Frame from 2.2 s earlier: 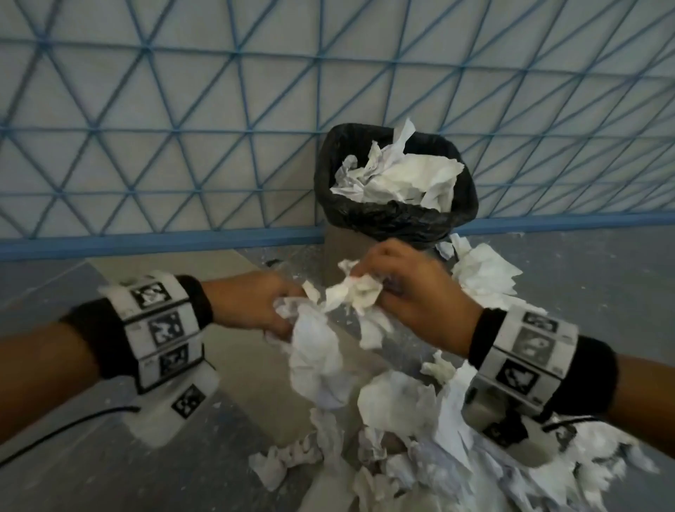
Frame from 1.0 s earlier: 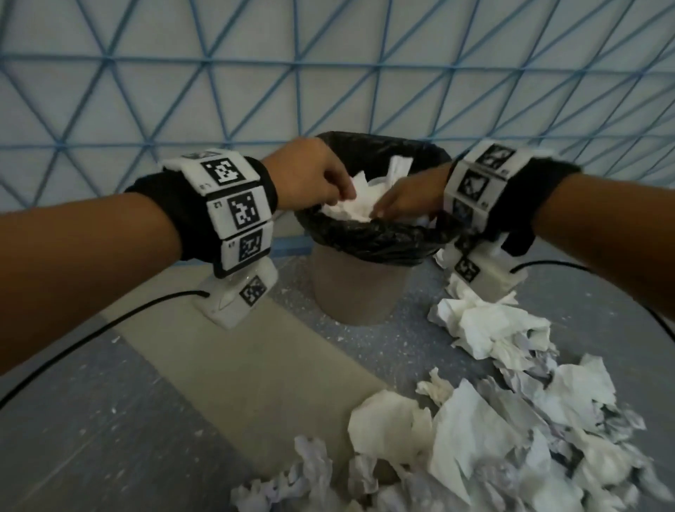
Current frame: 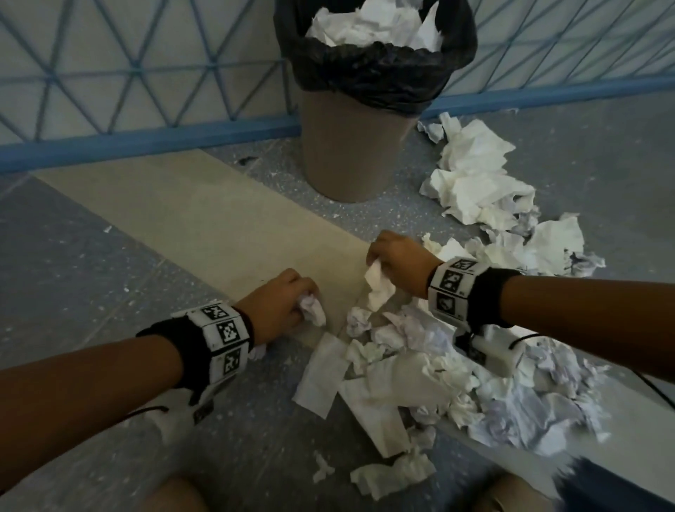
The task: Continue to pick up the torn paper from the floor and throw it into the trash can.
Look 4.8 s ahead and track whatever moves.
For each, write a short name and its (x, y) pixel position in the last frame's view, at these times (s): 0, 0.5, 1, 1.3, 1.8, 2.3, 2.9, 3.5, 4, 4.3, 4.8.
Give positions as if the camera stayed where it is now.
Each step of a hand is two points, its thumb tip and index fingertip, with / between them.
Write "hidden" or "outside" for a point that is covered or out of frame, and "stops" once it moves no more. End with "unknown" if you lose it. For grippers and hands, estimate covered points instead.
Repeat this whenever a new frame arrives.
small crumpled paper scrap: (310, 310) (248, 344) (262, 338) (260, 347) (277, 365) (280, 362) (271, 246) outside hidden hidden hidden
wad of torn white paper: (379, 285) (351, 345) (333, 338) (331, 347) (302, 376) (312, 346) (330, 62) outside (375, 29) (363, 20) hidden
left hand: (300, 310)/(316, 290) (299, 420)/(316, 369) (269, 351)/(263, 316) (253, 346)/(258, 326) (276, 381)/(285, 336) (280, 371)/(295, 328) (287, 239)/(296, 222) outside outside (307, 201)/(313, 173) (311, 371)/(331, 353)
right hand: (386, 263)/(368, 260) (367, 337)/(337, 326) (340, 372)/(311, 332) (356, 365)/(326, 357) (339, 398)/(293, 400) (338, 346)/(321, 342) (337, 69)/(325, 55) (394, 24)/outside (367, 43)/(370, 39) (336, 36)/outside (429, 485)/(352, 460)

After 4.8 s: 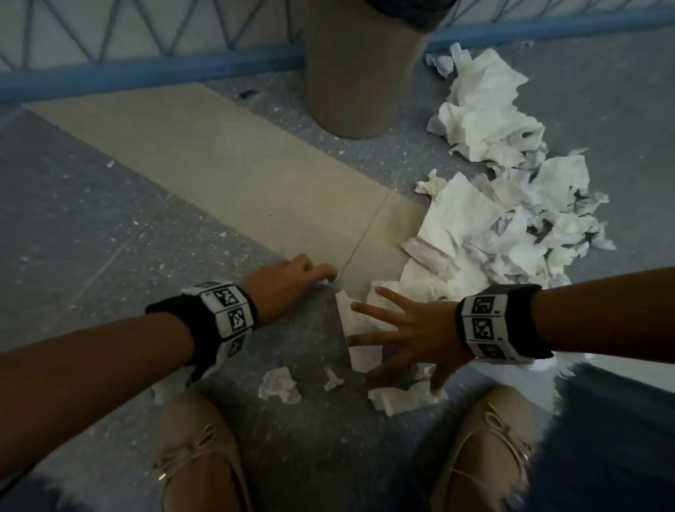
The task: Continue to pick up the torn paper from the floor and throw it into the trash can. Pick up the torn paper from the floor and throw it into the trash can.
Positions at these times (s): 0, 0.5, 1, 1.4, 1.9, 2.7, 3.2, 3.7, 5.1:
bunch of white paper scraps: (374, 322) (364, 294) (395, 282) (388, 290) (378, 312) (362, 81) outside outside outside
bunch of white and gray paper: hidden hidden hidden hidden hidden (476, 198) (476, 198) (476, 198) (460, 164)
left hand: (321, 294)/(340, 279) (276, 392)/(313, 360) (345, 359)/(358, 327) (369, 411)/(378, 387) (315, 360)/(313, 339) (374, 88)/(384, 29) outside outside (417, 164)/(421, 139)
right hand: (430, 391)/(360, 371) (397, 338)/(366, 335) (432, 336)/(387, 307) (406, 298)/(382, 299) (422, 375)/(367, 342) (382, 153)/(363, 149) outside outside (489, 165)/(469, 158)

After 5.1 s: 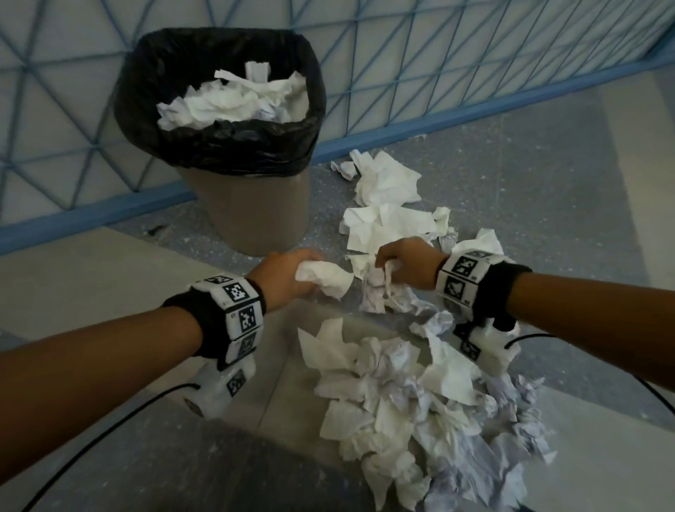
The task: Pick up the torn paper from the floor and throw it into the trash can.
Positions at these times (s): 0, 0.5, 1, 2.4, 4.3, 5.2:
bunch of white and gray paper: (359, 283) outside (233, 90) (261, 93) hidden hidden
bunch of crumpled white paper: (369, 396) (369, 396) (369, 396) (349, 317) (229, 97) (224, 94)
left hand: (319, 287)/(322, 259) (224, 4)/outside (220, 95)/(204, 81) (313, 320)/(328, 300) (224, 99)/(222, 112) (310, 375)/(336, 333)
right hand: (395, 271)/(377, 264) (335, 28)/outside (236, 105)/(242, 104) (379, 319)/(370, 276) (223, 81)/(252, 87) (392, 265)/(385, 247)

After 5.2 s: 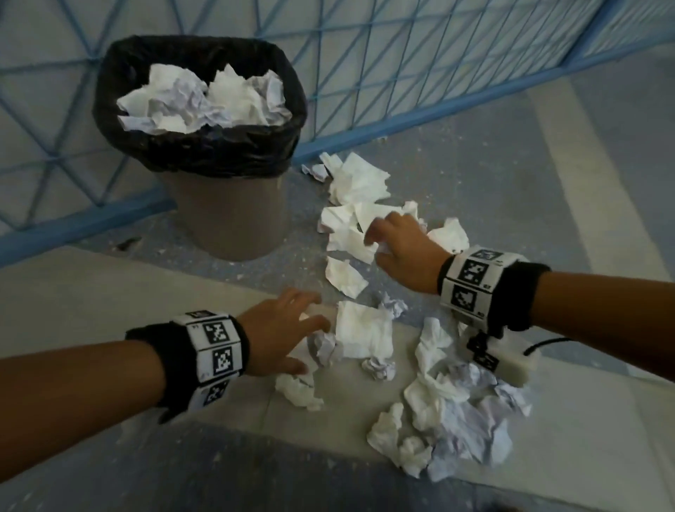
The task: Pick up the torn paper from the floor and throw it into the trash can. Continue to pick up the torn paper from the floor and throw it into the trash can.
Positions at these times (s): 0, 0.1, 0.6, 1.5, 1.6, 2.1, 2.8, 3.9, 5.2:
bunch of torn paper sheets: (343, 338) (343, 338) (327, 332) (337, 303) (327, 239) (214, 86) (226, 101) hidden hidden
bunch of crumpled grayish paper: (454, 417) (454, 417) (454, 417) (454, 417) (454, 417) (454, 417) (454, 417) (456, 397) (378, 339)
left hand: (310, 366)/(329, 324) (309, 391)/(331, 343) (300, 356)/(300, 343) (309, 291)/(312, 287) (302, 244)/(304, 233) (202, 94)/(193, 93) (196, 102)/(203, 76) (388, 437)/(403, 429) (341, 363)/(371, 340)
right hand: (377, 253)/(368, 237) (380, 316)/(362, 290) (369, 325)/(357, 315) (381, 308)/(363, 310) (363, 252)/(347, 251) (220, 96)/(213, 54) (205, 73)/(237, 95) (474, 444)/(472, 358) (402, 331)/(395, 321)

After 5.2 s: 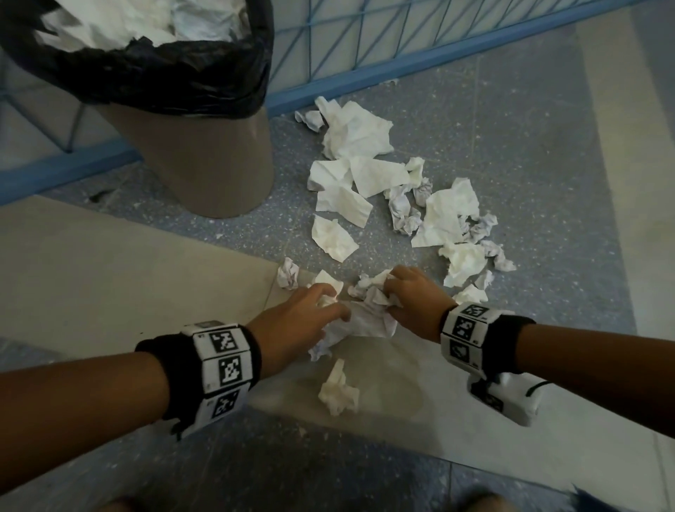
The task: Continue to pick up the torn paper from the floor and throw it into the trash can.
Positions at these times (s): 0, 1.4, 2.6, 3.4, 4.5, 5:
bunch of crumpled grayish paper: (356, 311) (144, 18) (172, 21) (172, 21) hidden hidden
torn white paper piece: (333, 238) (333, 238) (333, 238) (338, 242) (304, 255) (152, 27)
wad of crumpled white paper: (463, 262) (463, 262) (463, 262) (447, 256) (297, 25) outside
left hand: (318, 333)/(352, 311) (142, 45)/(133, 44) (332, 409)/(364, 402) (318, 239)/(330, 232) (267, 262)/(283, 245) (121, 24)/(121, 13)
right hand: (389, 303)/(384, 292) (194, 53)/(197, 52) (477, 338)/(483, 316) (433, 295)/(438, 282) (277, 55)/(291, 44) outside/(158, 5)

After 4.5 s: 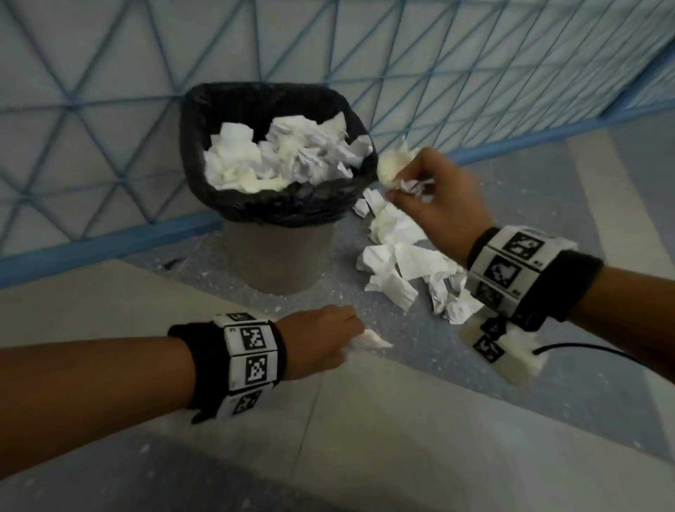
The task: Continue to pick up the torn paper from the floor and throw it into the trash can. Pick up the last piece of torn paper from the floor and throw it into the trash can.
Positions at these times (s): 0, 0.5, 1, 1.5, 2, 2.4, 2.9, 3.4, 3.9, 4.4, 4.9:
torn white paper piece: (369, 340) (278, 155) (264, 170) hidden hidden hidden hidden hidden hidden hidden hidden
wad of crumpled white paper: (401, 171) (299, 130) (286, 143) (292, 128) hidden hidden hidden hidden hidden hidden hidden
bunch of torn white paper: (462, 301) (462, 301) (462, 301) (462, 301) (462, 301) (462, 301) (465, 302) (463, 315) (458, 245) (280, 131) (278, 161)
left hand: (349, 351)/(359, 333) (274, 164)/(264, 150) (249, 174)/(256, 150) (279, 174)/(283, 180) (487, 217)/(472, 225) (459, 316)/(487, 295) (440, 307)/(442, 306) (449, 323)/(457, 306) (466, 238)/(474, 224) (298, 150)/(262, 135) (270, 185)/(275, 163)
right hand: (389, 195)/(401, 188) (295, 148)/(292, 145) (297, 155)/(289, 153) (320, 179)/(308, 178) (485, 236)/(482, 231) (518, 348)/(499, 308) (490, 304)/(490, 295) (478, 322)/(470, 306) (466, 234)/(468, 228) (303, 123)/(300, 91) (305, 165)/(288, 160)

